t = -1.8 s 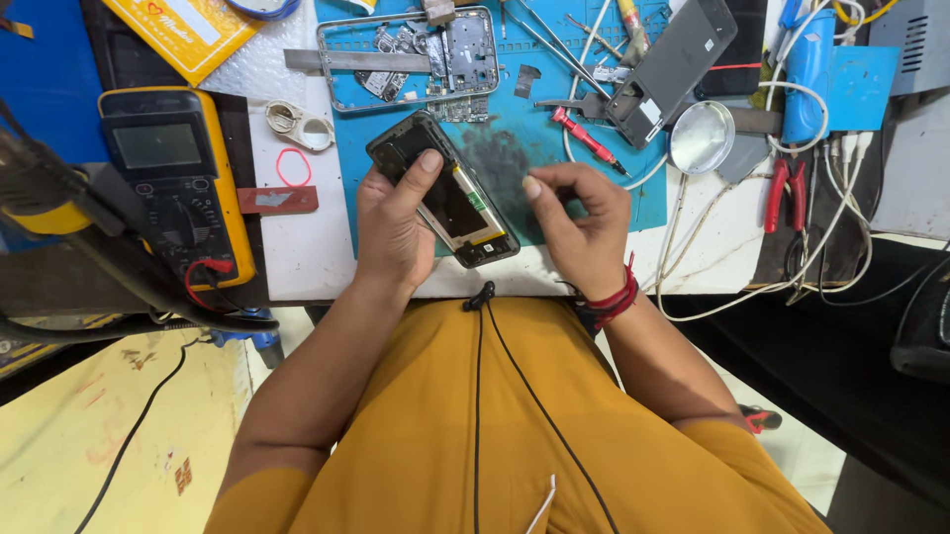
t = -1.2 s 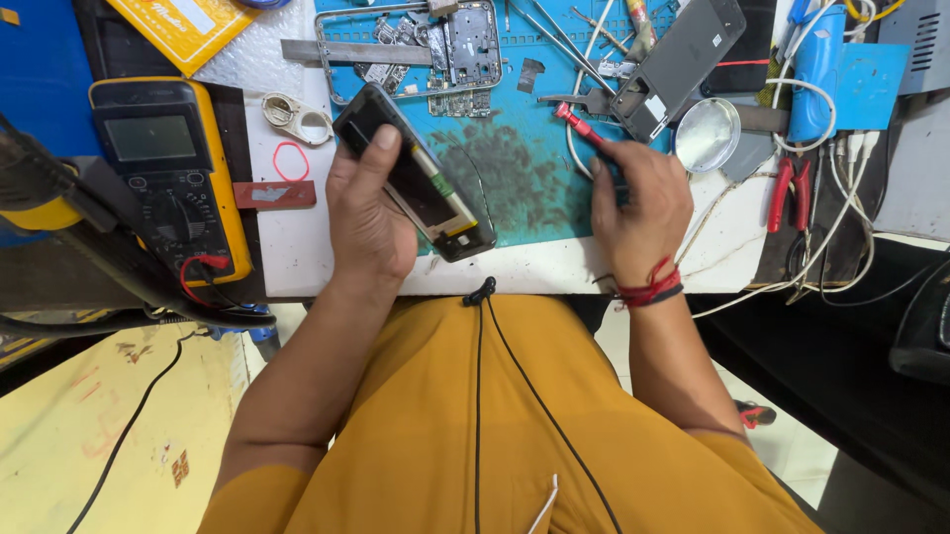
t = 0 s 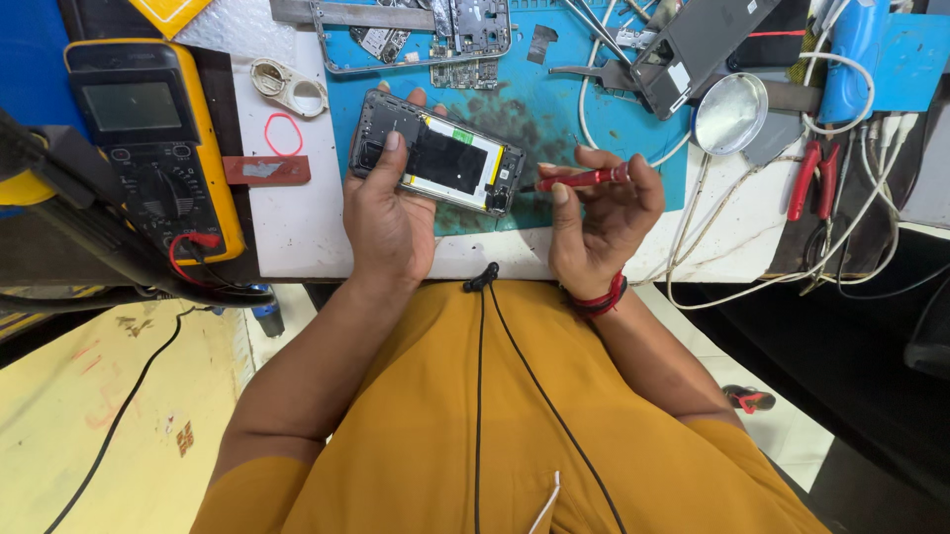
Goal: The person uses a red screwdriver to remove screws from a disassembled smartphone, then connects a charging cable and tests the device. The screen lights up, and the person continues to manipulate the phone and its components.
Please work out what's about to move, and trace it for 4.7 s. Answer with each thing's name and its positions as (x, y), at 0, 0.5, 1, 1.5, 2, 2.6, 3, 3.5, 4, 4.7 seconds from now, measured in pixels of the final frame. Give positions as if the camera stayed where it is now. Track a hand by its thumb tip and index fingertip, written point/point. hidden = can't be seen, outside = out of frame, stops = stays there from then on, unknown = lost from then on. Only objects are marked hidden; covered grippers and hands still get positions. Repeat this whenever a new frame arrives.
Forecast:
smartphone with exposed battery: (439, 154) (440, 155) (438, 153) (439, 154) (438, 153) (438, 156) (394, 165) (429, 149) (525, 214) (523, 240)
red screwdriver: (583, 179) (556, 195) (551, 193) (546, 190) (549, 189) (586, 195) (506, 141) (510, 140) stops
black phone midframe: (439, 154) (440, 155) (438, 153) (439, 154) (438, 153) (438, 156) (394, 165) (429, 149) (525, 214) (523, 240)
left hand: (395, 135)/(389, 94) (394, 133)/(394, 96) (393, 133)/(396, 97) (395, 133)/(394, 96) (394, 135)/(393, 97) (395, 136)/(394, 99) (342, 152)/(330, 102) (328, 154)/(348, 92) (484, 156)/(572, 182) (484, 180)/(577, 210)
right hand: (559, 190)/(634, 159) (549, 203)/(597, 183) (576, 202)/(593, 181) (550, 202)/(578, 178) (574, 199)/(583, 175) (592, 208)/(628, 194) (518, 153)/(502, 123) (497, 167)/(504, 120) (540, 180)/(543, 114) (537, 206)/(554, 156)

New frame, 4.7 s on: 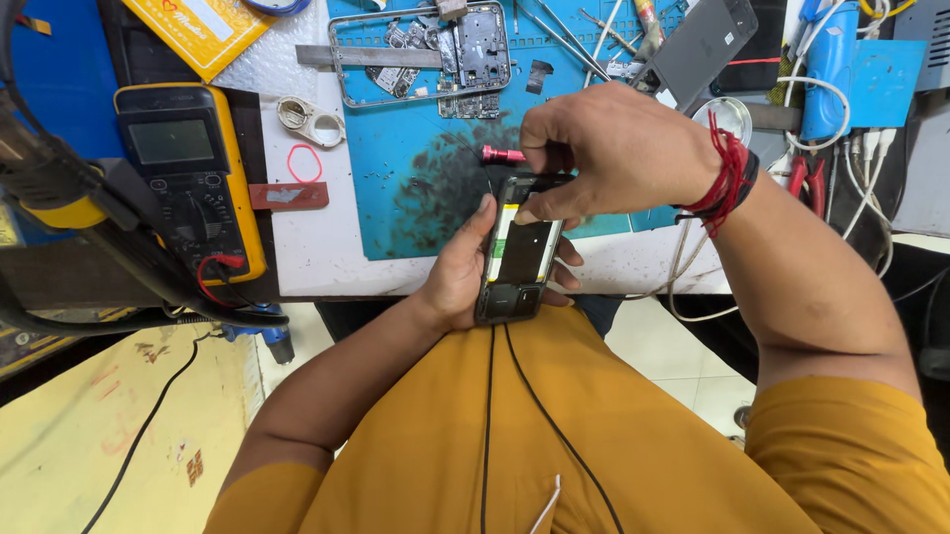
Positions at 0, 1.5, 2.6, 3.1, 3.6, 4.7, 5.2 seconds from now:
smartphone with exposed battery: (522, 248) (511, 258) (471, 243) (462, 236) (479, 242) (483, 249) (490, 254)
red screwdriver: (514, 156) (514, 156) (562, 168) (577, 234) (597, 158) (521, 187) (521, 178)
black phone midframe: (522, 248) (511, 258) (471, 243) (462, 236) (479, 242) (483, 249) (490, 254)
left hand: (484, 194)/(572, 220) (464, 191)/(554, 218) (399, 182)/(511, 190) (386, 180)/(494, 182) (410, 179)/(514, 187) (420, 185)/(516, 194) (433, 182)/(524, 201)
right hand: (535, 216)/(549, 170) (534, 233)/(536, 178) (540, 162)/(554, 149) (565, 213)/(563, 180) (585, 174)/(685, 108) (528, 193)/(550, 172) (541, 179)/(536, 156)

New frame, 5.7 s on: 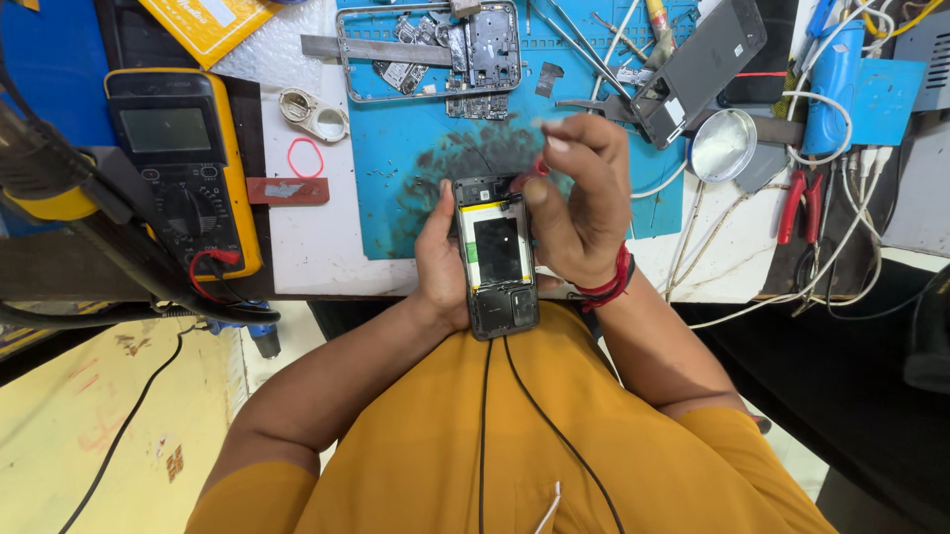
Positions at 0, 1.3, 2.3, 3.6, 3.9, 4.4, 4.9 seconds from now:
smartphone with exposed battery: (496, 255) (495, 261) (448, 204) (441, 174) (440, 171) (439, 169) (384, 172)
red screwdriver: (530, 175) (522, 134) stops
black phone midframe: (496, 255) (495, 261) (448, 204) (441, 174) (440, 171) (439, 169) (384, 169)
left hand: (439, 185)/(530, 196) (437, 190)/(531, 202) (346, 170)/(469, 162) (335, 149)/(438, 124) (336, 145)/(437, 132) (334, 153)/(429, 97) (312, 217)/(337, 107)
right hand: (534, 181)/(550, 144) (504, 224)/(534, 184) (504, 263)/(528, 249) (471, 269)/(514, 192) (473, 274)/(513, 190) (481, 269)/(522, 170) (464, 227)/(469, 221)

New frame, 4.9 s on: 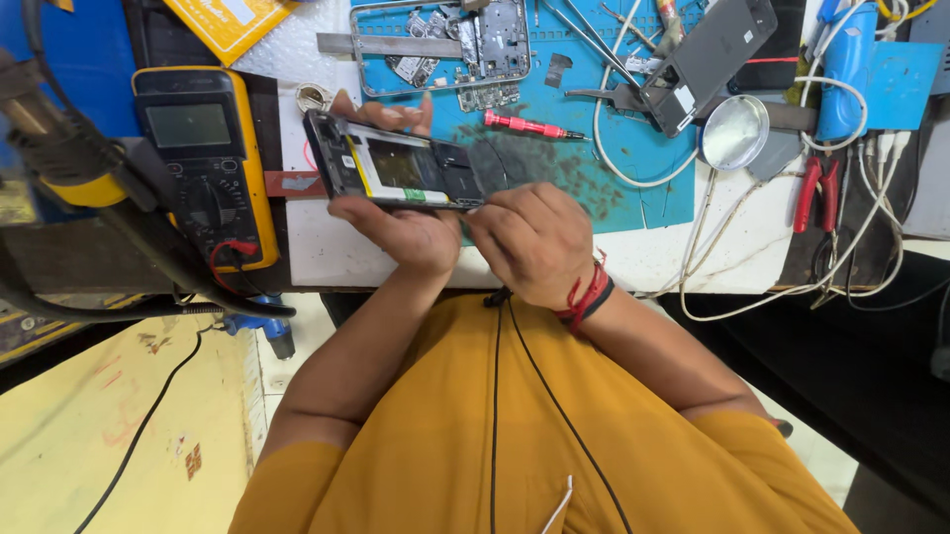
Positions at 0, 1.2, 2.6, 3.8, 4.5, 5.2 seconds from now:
smartphone with exposed battery: (395, 166) (225, 47) (466, 172) (462, 185) stops
black phone midframe: (395, 163) hidden (507, 149) (472, 149) stops
small SIM card tray: (469, 211) (409, 176) hidden hidden hidden hidden
left hand: (325, 211)/(349, 103) (340, 71)/outside (377, 126)/(492, 75) (449, 123)/(448, 90) (445, 122)/(438, 96) (454, 129)/(441, 101)
right hand: (474, 220)/(479, 213) (423, 175)/(428, 158) (535, 236)/(559, 179) (543, 204)/(554, 156) (509, 205)/(515, 184) (513, 192)/(517, 178)

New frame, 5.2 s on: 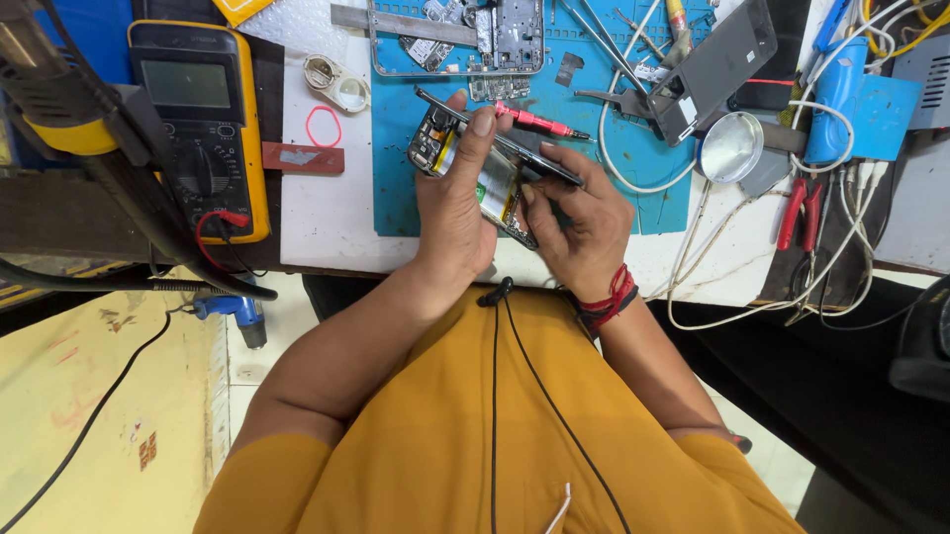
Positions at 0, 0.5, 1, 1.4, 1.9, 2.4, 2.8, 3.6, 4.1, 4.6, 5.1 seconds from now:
smartphone with exposed battery: (482, 175) (412, 206) (338, 223) (405, 174) (581, 206) (580, 255) (545, 203) (549, 196) (547, 195) (548, 196) (536, 189)
red screwdriver: (539, 122) (539, 122) (539, 122) (539, 122) (539, 122) (539, 122) (539, 122) (539, 122) (539, 122) (539, 122) (559, 127)
black phone midframe: (505, 142) (504, 82) (353, 113) (371, 133) stops
left hand: (481, 123)/(466, 95) (341, 161)/(396, 121) (216, 207)/(288, 137) (354, 141)/(368, 73) (438, 189)/(575, 225) (556, 277)/(615, 238) (569, 265)/(555, 166) (573, 259)/(556, 167) (572, 259)/(544, 154) (573, 263)/(544, 152) (570, 243)/(543, 174)
right hand: (531, 191)/(536, 178) (551, 150)/(547, 130) (422, 166)/(408, 130) (524, 198)/(487, 177) (646, 156)/(636, 128) (613, 169)/(593, 147) (587, 232)/(577, 218) (582, 228)/(580, 218) (579, 226)/(578, 216) (579, 230)/(580, 219) (574, 147)/(571, 115)

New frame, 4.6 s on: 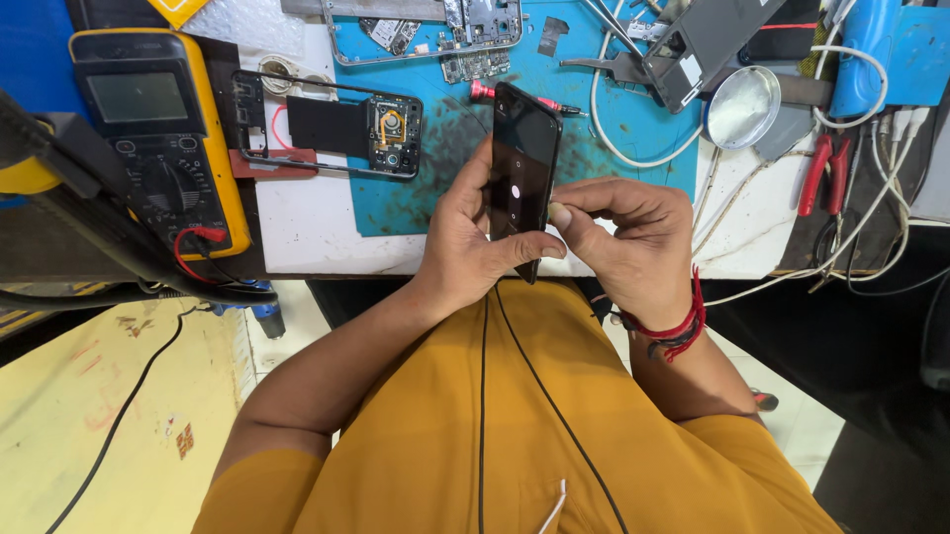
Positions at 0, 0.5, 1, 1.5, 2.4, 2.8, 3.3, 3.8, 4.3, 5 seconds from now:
smartphone with exposed battery: (524, 179) (510, 173) (503, 162) (500, 151) (486, 148) (489, 147) (490, 153) (489, 154) (473, 177) (514, 211)
red screwdriver: (540, 102) (533, 102) (651, 123) (621, 206) (566, 231) (638, 145) (598, 114) (569, 146) (531, 145) (438, 118)
left hand: (554, 251)/(518, 131) (550, 230)/(518, 155) (548, 217)/(513, 144) (547, 210)/(508, 125) (528, 196)/(488, 112) (529, 197)/(492, 108) (529, 199)/(498, 118) (526, 202)/(493, 114) (517, 225)/(475, 126) (552, 288)/(514, 166)
right hand: (559, 215)/(560, 203) (552, 122)/(543, 87) (623, 113)/(639, 98) (595, 199)/(597, 181) (550, 190)/(550, 155) (610, 100)/(597, 96) (569, 121)/(582, 112) (546, 155)/(546, 124) (525, 150)/(527, 114) (443, 132)/(439, 102)

